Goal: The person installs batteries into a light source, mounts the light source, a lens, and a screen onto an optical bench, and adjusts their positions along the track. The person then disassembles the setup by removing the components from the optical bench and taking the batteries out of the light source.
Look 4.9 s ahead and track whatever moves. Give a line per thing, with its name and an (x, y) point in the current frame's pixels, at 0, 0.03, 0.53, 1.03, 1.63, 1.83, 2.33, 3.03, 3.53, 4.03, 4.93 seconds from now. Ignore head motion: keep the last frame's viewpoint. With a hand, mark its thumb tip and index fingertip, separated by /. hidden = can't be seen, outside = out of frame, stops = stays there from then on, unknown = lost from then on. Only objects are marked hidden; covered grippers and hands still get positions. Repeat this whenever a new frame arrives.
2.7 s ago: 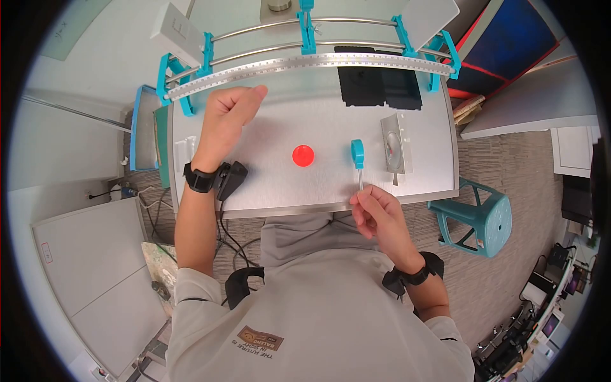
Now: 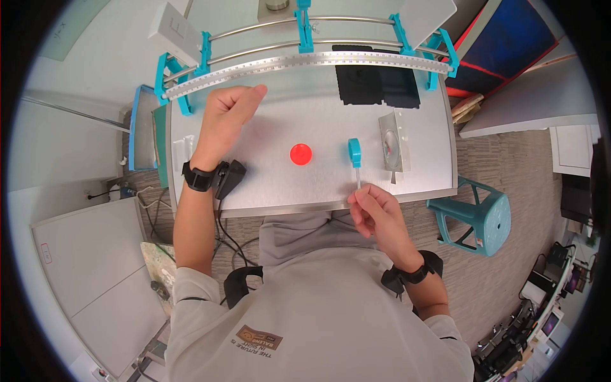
teal-rimmed lens on a metal rod: hidden hidden hidden (354, 154) (354, 163) (418, 154) (437, 135) stops
clear rectangular magnifier plate: (391, 144) (391, 144) (391, 144) (391, 144) (391, 144) (391, 144) (391, 144) (391, 144) (393, 142) (403, 141) (411, 143)

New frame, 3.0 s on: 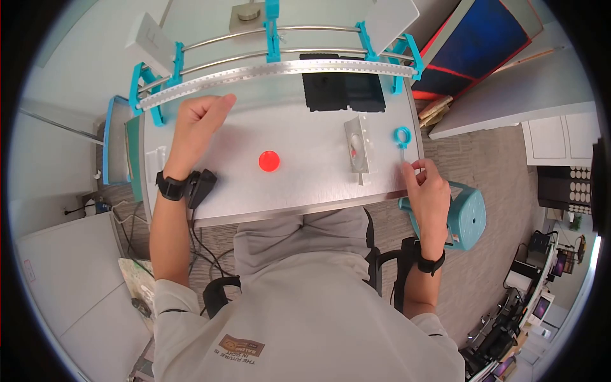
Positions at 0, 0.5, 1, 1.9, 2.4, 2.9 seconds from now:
clear rectangular magnifier plate: (357, 146) (359, 145) (370, 144) stops
round red cap: (269, 160) (269, 160) (269, 160) (269, 160) (269, 160) (301, 157)
right hand: (407, 167)/(415, 170) (369, 165)/(378, 165) (390, 157)/(389, 161) (366, 167)/(393, 145) (323, 185)/(341, 146) (302, 168)/(303, 146)

